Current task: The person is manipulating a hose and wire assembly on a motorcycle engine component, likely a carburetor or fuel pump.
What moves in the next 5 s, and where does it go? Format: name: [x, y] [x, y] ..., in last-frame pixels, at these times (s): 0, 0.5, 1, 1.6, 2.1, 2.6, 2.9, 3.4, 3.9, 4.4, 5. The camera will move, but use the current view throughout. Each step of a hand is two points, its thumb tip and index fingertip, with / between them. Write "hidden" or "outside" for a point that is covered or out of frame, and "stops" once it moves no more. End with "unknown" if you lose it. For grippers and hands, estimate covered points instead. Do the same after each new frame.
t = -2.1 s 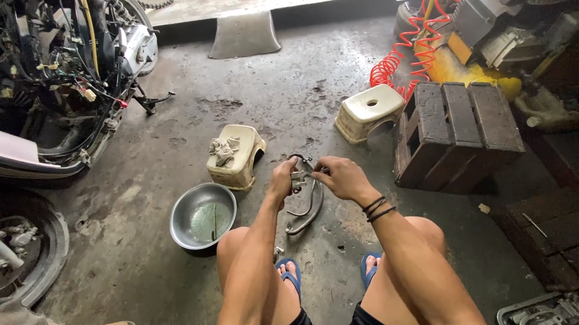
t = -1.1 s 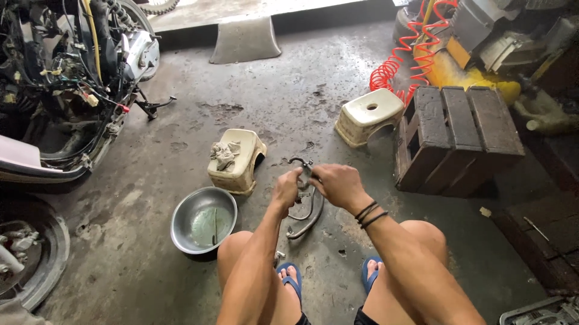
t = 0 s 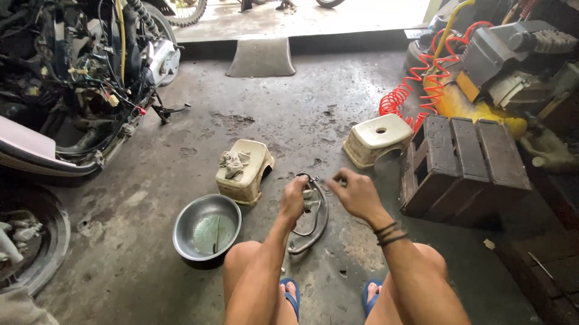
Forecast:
small dark cleaning brush: [333, 181] [322, 192] [329, 186] [326, 187] [326, 188] [332, 180] [330, 179] [325, 181] [322, 185] [329, 183] [320, 189]
left hand: [307, 176]/[312, 188] [308, 174]/[308, 187] [311, 178]/[304, 186] [308, 178]/[303, 185] [306, 178]/[302, 183] [299, 176]/[300, 184] [300, 175]/[305, 186] [307, 174]/[309, 191] [307, 177]/[306, 192] [308, 176]/[309, 188] [301, 172]/[304, 184]
right hand: [324, 180]/[334, 181] [316, 194]/[322, 192] [328, 189]/[335, 190] [321, 188]/[328, 190] [317, 188]/[325, 191] [331, 182]/[337, 183] [329, 181]/[335, 182] [322, 184]/[328, 182] [319, 189]/[327, 188] [324, 184]/[332, 183] [315, 190]/[321, 191]

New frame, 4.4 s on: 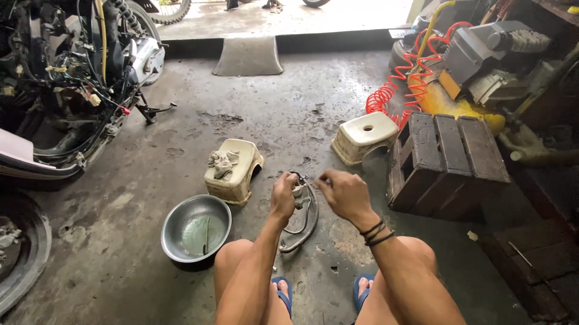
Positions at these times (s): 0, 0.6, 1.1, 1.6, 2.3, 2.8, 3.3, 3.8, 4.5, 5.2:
small dark cleaning brush: [319, 181] [311, 187] [312, 188] [311, 191] [311, 190] [314, 191] [317, 193] [318, 191] [319, 189] [315, 193]
left hand: [299, 174]/[300, 186] [291, 171]/[295, 183] [295, 175]/[296, 185] [296, 177]/[297, 188] [298, 177]/[301, 187] [301, 179]/[300, 187] [307, 182]/[303, 188] [309, 184]/[302, 190] [303, 180]/[300, 188] [299, 180]/[299, 191]
right hand: [314, 182]/[322, 180] [306, 188]/[312, 189] [308, 193]/[314, 192] [309, 195]/[316, 196] [310, 195]/[317, 195] [313, 195]/[318, 196] [315, 198]/[320, 197] [311, 200]/[315, 195] [314, 194]/[319, 191] [310, 198]/[315, 197]

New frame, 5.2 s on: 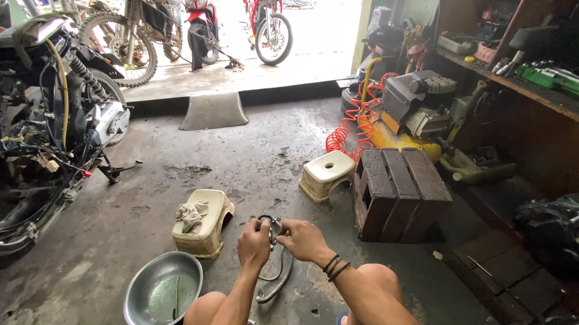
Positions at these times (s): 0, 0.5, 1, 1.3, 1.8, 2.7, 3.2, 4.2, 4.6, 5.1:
right hand: [277, 237]/[283, 236] [283, 230]/[287, 228] [280, 237]/[284, 234] [279, 237]/[285, 233] [285, 229]/[291, 226] [279, 238]/[284, 237] [277, 236]/[284, 234] stops

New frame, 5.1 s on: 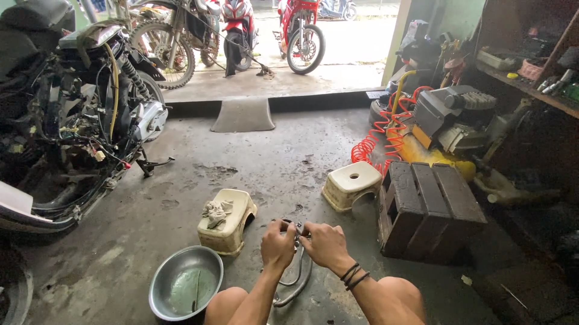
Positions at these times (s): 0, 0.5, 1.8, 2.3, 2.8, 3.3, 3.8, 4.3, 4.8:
small dark cleaning brush: [305, 234] [306, 233] [308, 233] [313, 228] [313, 228] [315, 229] [304, 235] [322, 214] [311, 232]
left hand: [292, 224]/[291, 232] [293, 224]/[292, 232] [294, 225]/[292, 233] [286, 222]/[288, 229] [290, 223]/[289, 232] [283, 221]/[289, 232] [288, 217]/[293, 230] [281, 216]/[292, 226] [277, 214]/[288, 229]
right hand: [300, 238]/[307, 236] [301, 237]/[308, 235] [302, 236]/[308, 234] [310, 229]/[316, 229] [309, 229]/[316, 228] [306, 230]/[311, 228] [300, 239]/[303, 235] [314, 215]/[317, 213] [300, 235]/[305, 235]

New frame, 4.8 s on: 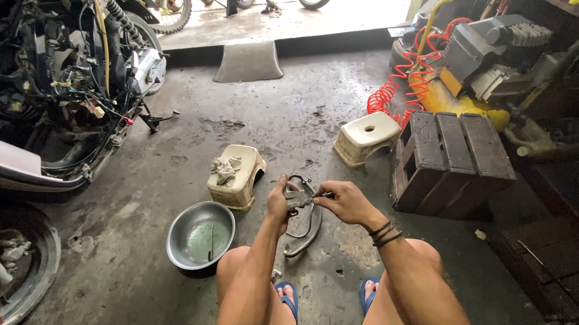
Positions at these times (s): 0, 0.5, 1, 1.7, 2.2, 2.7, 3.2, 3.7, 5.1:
metal carburetor with attached hoses: [297, 198] [297, 200] [298, 200] [297, 199] [298, 193] [305, 198] [309, 188] [297, 186] [291, 186]
small dark cleaning brush: [322, 195] [328, 182] [328, 178] [327, 181] [331, 174] [326, 178] [335, 175] [322, 174] [316, 185]
left hand: [285, 174]/[298, 190] [289, 175]/[300, 190] [289, 174]/[301, 190] [289, 174]/[301, 189] [293, 182]/[291, 180] [318, 201]/[300, 181] [320, 198]/[302, 173] [302, 196]/[289, 171] [299, 195]/[283, 174]
right hand: [311, 198]/[317, 197] [317, 189]/[320, 185] [320, 180]/[324, 178] [318, 185]/[322, 182] [321, 173]/[323, 180] [310, 178]/[312, 192] [317, 177]/[327, 186] [327, 180]/[331, 190] [317, 185]/[323, 187]

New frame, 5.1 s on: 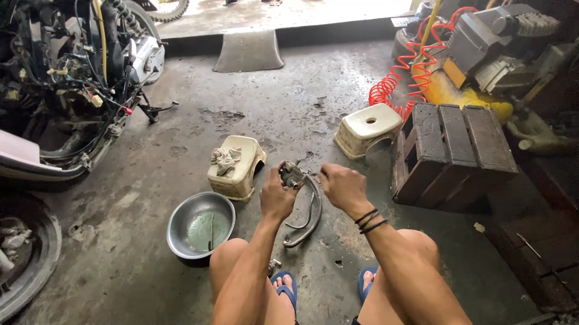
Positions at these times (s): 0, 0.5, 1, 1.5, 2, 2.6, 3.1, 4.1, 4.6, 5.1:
small dark cleaning brush: [318, 175] [316, 174] [319, 169] [322, 166] [322, 168] [319, 169] [327, 165] [326, 173] [338, 161] [326, 167]
left hand: [300, 185]/[284, 165] [309, 184]/[292, 162] [310, 186]/[293, 163] [309, 186]/[294, 163] [307, 185]/[293, 161] [307, 183]/[290, 160] [309, 182]/[291, 158] [311, 182]/[292, 157] [308, 179]/[284, 155] [302, 179]/[283, 156]
right hand: [318, 175]/[324, 177] [314, 175]/[319, 178] [316, 171]/[320, 171] [319, 169]/[324, 169] [323, 170]/[328, 170] [314, 169]/[319, 172] [326, 166]/[332, 166] [323, 172]/[326, 172] [337, 161]/[340, 162] [324, 167]/[327, 168]

